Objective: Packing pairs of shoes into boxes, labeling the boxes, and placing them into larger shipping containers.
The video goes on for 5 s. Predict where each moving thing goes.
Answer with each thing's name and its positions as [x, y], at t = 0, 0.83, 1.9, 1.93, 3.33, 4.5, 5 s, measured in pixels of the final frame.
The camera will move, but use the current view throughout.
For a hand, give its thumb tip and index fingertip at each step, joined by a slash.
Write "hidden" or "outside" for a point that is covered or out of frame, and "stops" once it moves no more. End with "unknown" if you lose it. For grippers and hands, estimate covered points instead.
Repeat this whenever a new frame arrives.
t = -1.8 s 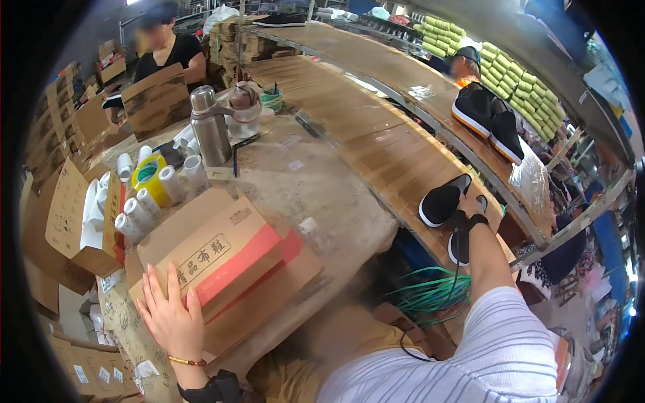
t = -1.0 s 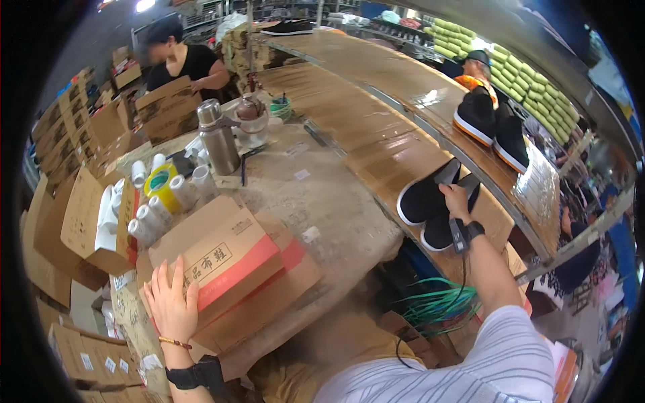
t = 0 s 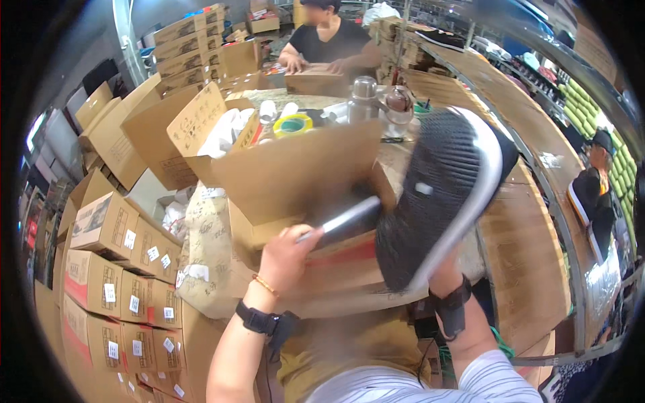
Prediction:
red-striped cardboard shoe box: [302, 201] [310, 209] [330, 233] [337, 232] outside hidden hidden
black cloth shoe with black sole: [345, 217] [309, 205] hidden hidden hidden hidden hidden
black cloth shoe with black sole: [443, 196] [321, 235] hidden hidden hidden hidden hidden
left hand: [304, 244]/[318, 233] [273, 226]/[235, 197] [314, 280]/[308, 236] [315, 281]/[312, 243] outside [248, 284]/[235, 267] [311, 343]/[314, 330]
right hand: [427, 213]/[420, 198] [384, 167]/[384, 160] [397, 208]/[384, 200] [404, 210]/[391, 205] [290, 266]/[291, 252] [409, 257]/[418, 241] [422, 319]/[424, 310]

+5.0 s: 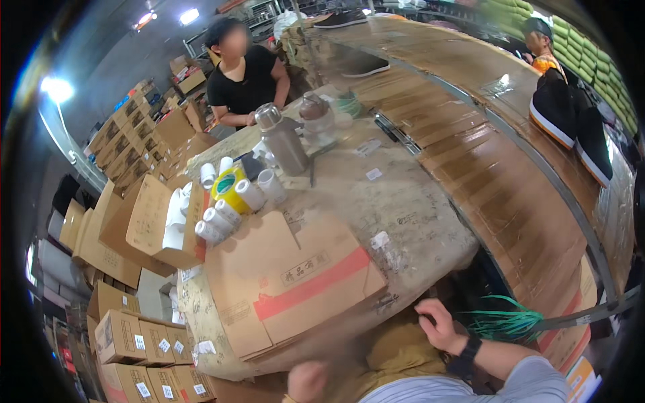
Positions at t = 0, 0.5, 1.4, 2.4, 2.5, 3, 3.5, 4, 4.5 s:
landscape-printed cardboard shoe box: hidden hidden [453, 338] [482, 250] [449, 220] [295, 291] [295, 290] [272, 299] [242, 269]
left hand: [325, 374]/[323, 362] [325, 375]/[319, 369] [344, 382]/[344, 370] [376, 362]/[362, 327] [365, 356]/[341, 325] [263, 360]/[251, 346] [271, 355]/[250, 338] [230, 350]/[213, 335] [186, 285]/[194, 268]
right hand: [421, 318]/[419, 310] [451, 388]/[452, 388] [459, 355]/[464, 345] unknown

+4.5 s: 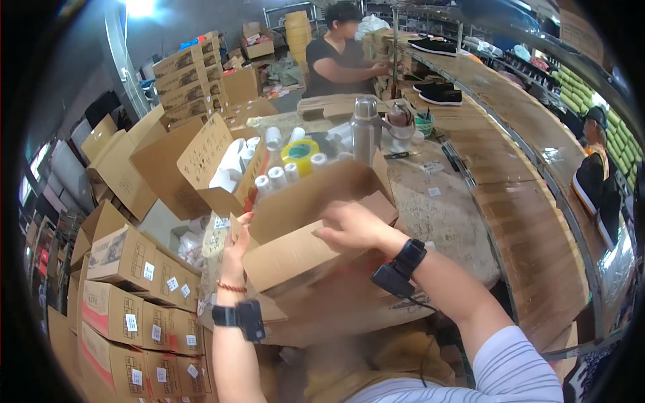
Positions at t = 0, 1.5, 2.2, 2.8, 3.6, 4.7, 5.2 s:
landscape-printed cardboard shoe box: [314, 232] [318, 256] [324, 246] stops
left hand: [245, 229]/[253, 216] [296, 264]/[283, 239] [299, 263]/[287, 242] stops
right hand: [317, 233]/[318, 216] [376, 259]/[350, 236] [459, 196]/[465, 172] [374, 189]/[377, 140] [371, 207]/[367, 148] [314, 240]/[309, 228] [316, 247]/[316, 237]

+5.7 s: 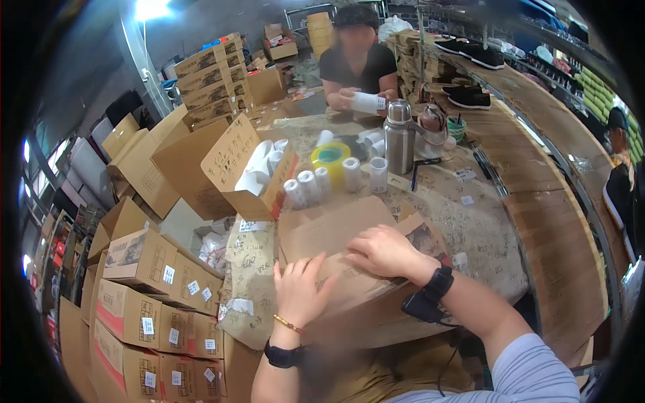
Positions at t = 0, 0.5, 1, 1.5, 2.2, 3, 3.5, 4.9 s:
landscape-printed cardboard shoe box: [353, 260] [349, 263] [349, 232] [351, 231] [362, 243] [351, 234] [365, 249] [115, 218]
black shoe with orange sole: [618, 196] [618, 196] [610, 194] [613, 184] [403, 207] [356, 234] hidden hidden
black shoe with orange sole: [630, 242] [630, 242] [626, 229] [623, 222] [470, 232] [362, 262] hidden hidden
left hand: [335, 279]/[321, 255] [332, 274]/[329, 250] [341, 285]/[352, 276] [371, 314]/[379, 297] [371, 254]/[356, 227] [290, 245]/[279, 221] [288, 262]/[297, 252] [127, 249]/[110, 243]
right hand: [352, 260]/[353, 251] [354, 254]/[351, 240] [603, 141]/[613, 134] [618, 179]/[626, 181] [484, 230]/[459, 228] [430, 190]/[429, 185] [429, 195]/[433, 173] [373, 259]/[367, 236]

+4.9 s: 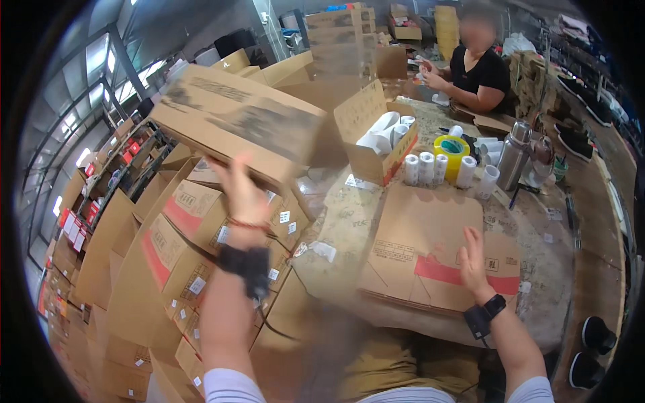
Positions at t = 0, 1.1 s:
left hand: [244, 154]/[218, 146] [365, 256]/[374, 236]
right hand: [460, 251]/[464, 229] [502, 275]/[510, 263]

